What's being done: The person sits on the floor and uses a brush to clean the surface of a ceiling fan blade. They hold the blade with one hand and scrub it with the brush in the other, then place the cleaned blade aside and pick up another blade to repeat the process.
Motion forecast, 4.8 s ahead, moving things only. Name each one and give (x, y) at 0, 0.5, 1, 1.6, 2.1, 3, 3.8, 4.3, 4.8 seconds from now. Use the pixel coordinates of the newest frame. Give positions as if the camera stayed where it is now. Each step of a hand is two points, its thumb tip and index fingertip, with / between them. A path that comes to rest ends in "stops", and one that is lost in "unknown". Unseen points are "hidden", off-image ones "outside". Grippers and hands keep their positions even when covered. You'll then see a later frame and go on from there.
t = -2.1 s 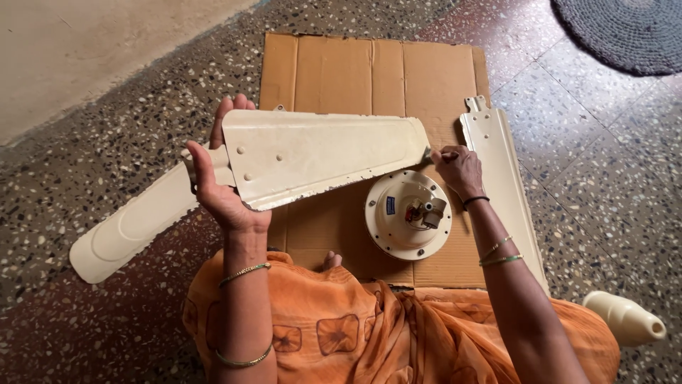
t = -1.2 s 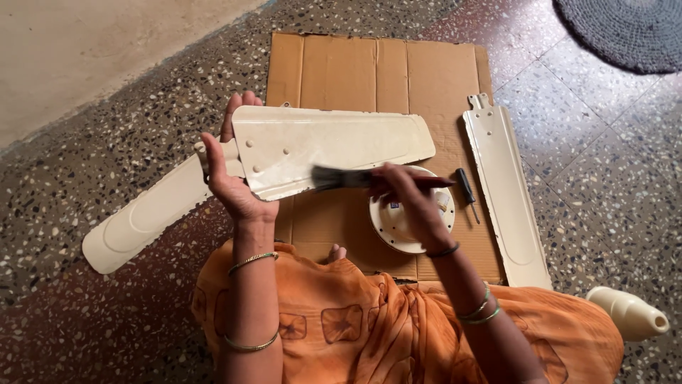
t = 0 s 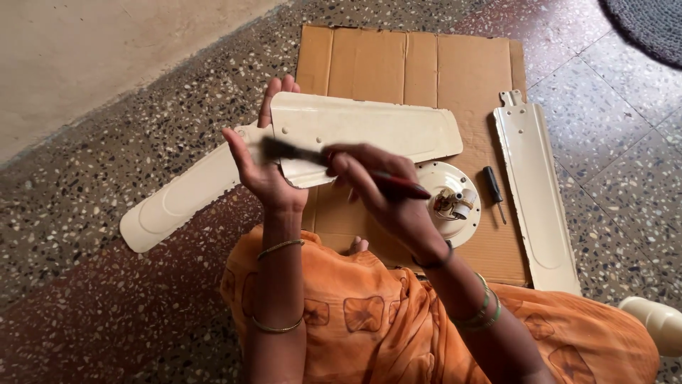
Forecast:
red-handled paintbrush: (336, 165) (399, 149) (380, 194) (365, 180) (439, 151) (375, 201) (376, 183) (381, 159) (441, 137)
left hand: (222, 134)/(273, 82) (226, 127)/(275, 83) (224, 128)/(274, 81) (232, 127)/(276, 81) stops
right hand: (344, 164)/(330, 154) (404, 146)/(393, 136) (388, 193)/(374, 179) (364, 187)/(358, 167) (429, 146)/(431, 142) (378, 209)/(375, 193) (386, 194)/(376, 178) (377, 170)/(378, 157) (432, 139)/(435, 139)

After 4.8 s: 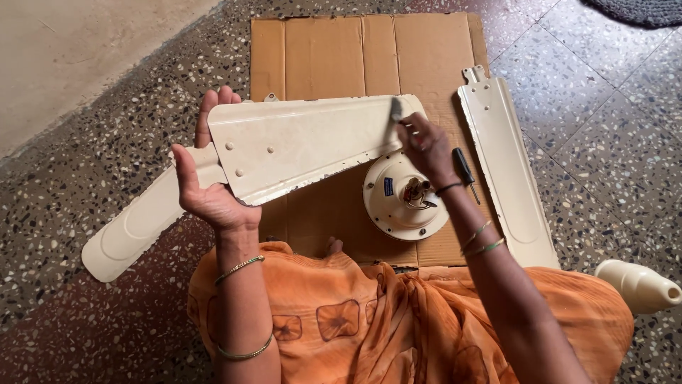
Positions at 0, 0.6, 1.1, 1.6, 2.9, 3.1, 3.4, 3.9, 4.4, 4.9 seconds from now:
cream ceiling fan blade: (308, 142) (311, 141) (308, 139) (335, 121) (376, 148) (386, 136) (351, 133) (295, 119) (300, 127) (287, 130)
red-handled paintbrush: (408, 125) (474, 163) (553, 200) (527, 205) (480, 193) (471, 192) (469, 192) (491, 187) (328, 179) (349, 135)
left hand: (171, 148)/(210, 94) (168, 142)/(204, 92) (153, 154)/(192, 122) (172, 103)/(225, 95) (228, 160)/(284, 98) (286, 109)/(292, 79) (223, 105)/(258, 80) (163, 108)/(197, 75) (162, 113)/(200, 77) (151, 120)/(188, 75)
right hand: (399, 128)/(402, 127) (476, 158)/(466, 162) (562, 196)/(546, 194) (533, 200)/(520, 198) (475, 199)/(478, 180) (468, 198)/(469, 180) (467, 195)/(466, 181) (488, 188)/(486, 176) (336, 191)/(328, 166) (347, 136)/(342, 125)

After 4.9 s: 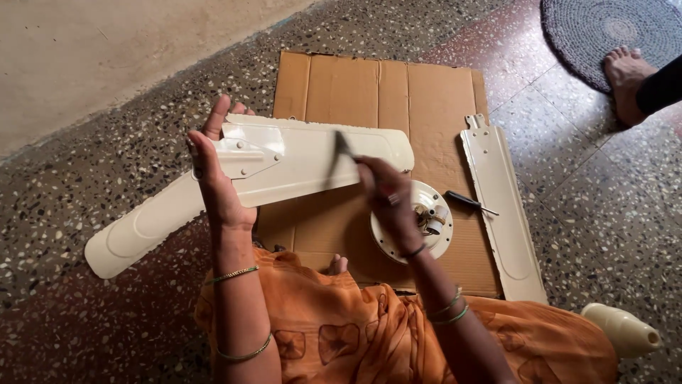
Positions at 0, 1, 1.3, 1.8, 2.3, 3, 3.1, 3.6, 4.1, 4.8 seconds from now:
cream ceiling fan blade: (307, 158) (316, 160) (318, 160) (315, 161) (318, 162) stops
red-handled paintbrush: (362, 167) (342, 167) (390, 161) (377, 188) (362, 190) (383, 184) (381, 190) (321, 235) (334, 227) (368, 201)
left hand: (190, 138)/(225, 101) (209, 147)/(246, 104) (213, 144)/(245, 104) (198, 143)/(234, 104) (199, 145)/(234, 106) (202, 146)/(235, 106) (199, 145)/(231, 105) (190, 145)/(234, 113) stops
right hand: (360, 168)/(356, 158) (344, 180)/(340, 163) (386, 162)/(386, 154) (375, 197)/(373, 179) (361, 197)/(359, 183) (375, 186)/(375, 175) (377, 192)/(377, 180) (323, 246)/(321, 227) (337, 240)/(334, 219) (363, 209)/(362, 192)

